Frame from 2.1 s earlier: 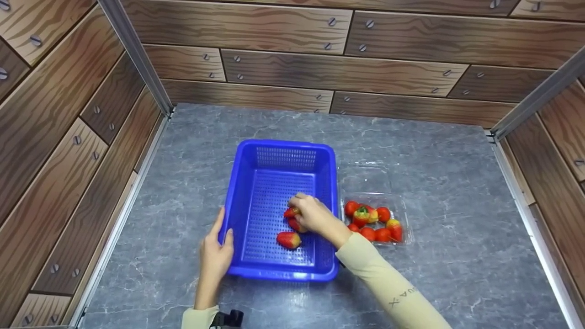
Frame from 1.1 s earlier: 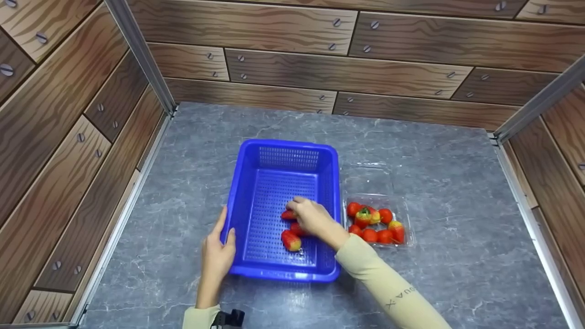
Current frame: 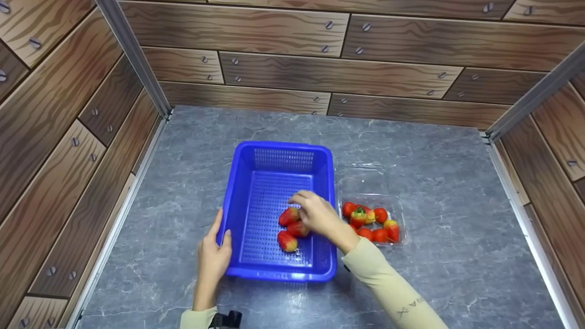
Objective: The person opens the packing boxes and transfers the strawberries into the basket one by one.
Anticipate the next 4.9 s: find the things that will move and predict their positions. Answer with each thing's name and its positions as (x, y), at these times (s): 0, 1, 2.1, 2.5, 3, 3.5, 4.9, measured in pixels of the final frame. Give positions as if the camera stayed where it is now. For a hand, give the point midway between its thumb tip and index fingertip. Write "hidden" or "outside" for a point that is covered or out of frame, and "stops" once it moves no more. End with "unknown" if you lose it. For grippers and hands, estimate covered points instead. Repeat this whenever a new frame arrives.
right hand: (304, 209) (346, 198) (364, 223) (365, 223) (361, 223) (356, 229) (352, 227)

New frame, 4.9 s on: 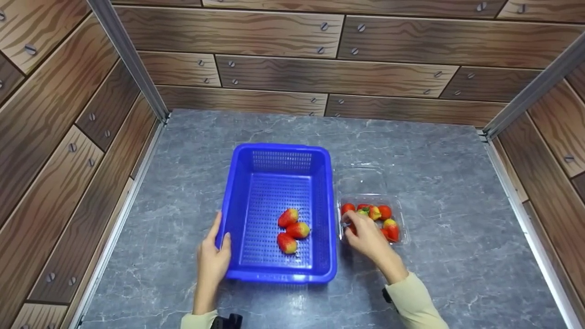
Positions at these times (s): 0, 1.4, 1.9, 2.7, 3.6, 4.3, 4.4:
small round red strawberry: hidden (352, 226) (354, 215) (299, 216) (261, 224) (260, 233) (259, 235)
right hand: (351, 227) (354, 228) (352, 218) (300, 218) (267, 229) (267, 235) (267, 238)

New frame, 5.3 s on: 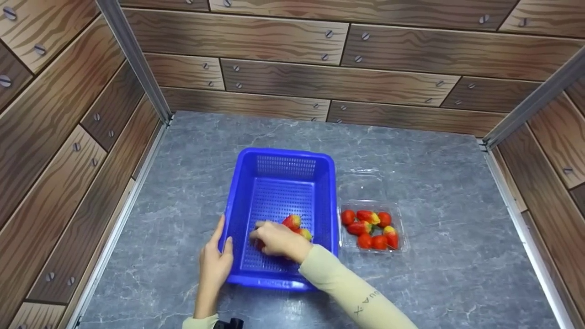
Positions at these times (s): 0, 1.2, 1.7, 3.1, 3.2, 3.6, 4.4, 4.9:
right hand: (268, 247) (281, 222) (324, 204) (364, 229) (363, 228) (362, 230) (366, 224) (366, 227)

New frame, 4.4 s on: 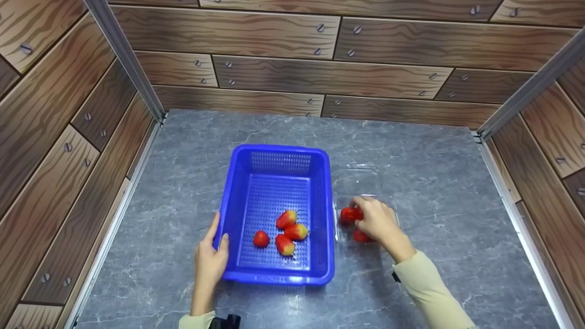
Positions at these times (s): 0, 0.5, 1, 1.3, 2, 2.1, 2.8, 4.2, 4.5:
red strawberry with green stem: (355, 215) (352, 216) (348, 205) (334, 200) (276, 203) (273, 203) (258, 223) stops
right hand: (362, 218) (362, 221) (354, 210) (340, 205) (288, 207) (285, 208) (271, 225) (286, 206) (316, 199)

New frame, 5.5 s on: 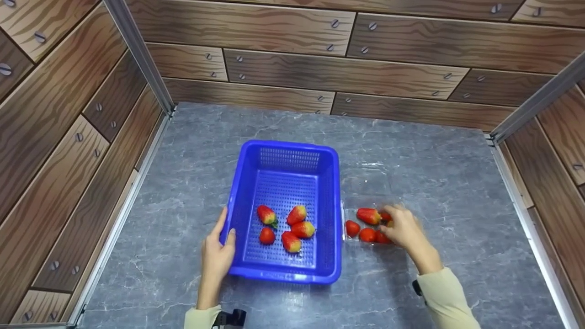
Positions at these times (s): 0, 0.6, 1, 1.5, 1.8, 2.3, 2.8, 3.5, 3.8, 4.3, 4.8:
long red strawberry with yellow top: hidden hidden hidden (386, 227) (387, 223) (390, 219) (384, 210) (348, 193) (329, 193) (290, 203) (275, 192)
right hand: (385, 223) (378, 226) (376, 228) (387, 236) (389, 231) (390, 223) (384, 214) (350, 196) (330, 197) (295, 209) (282, 199)

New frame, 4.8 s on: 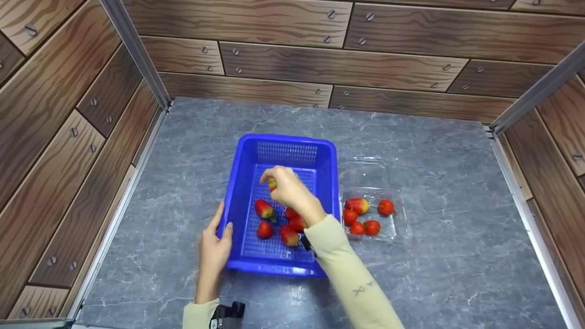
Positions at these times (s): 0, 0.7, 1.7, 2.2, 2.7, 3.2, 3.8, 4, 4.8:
long red strawberry with yellow top: (272, 186) (273, 195) (273, 200) stops
right hand: (279, 192) (281, 199) (291, 175) (319, 169) (353, 179) (367, 201) (367, 215) (367, 218) (372, 222)

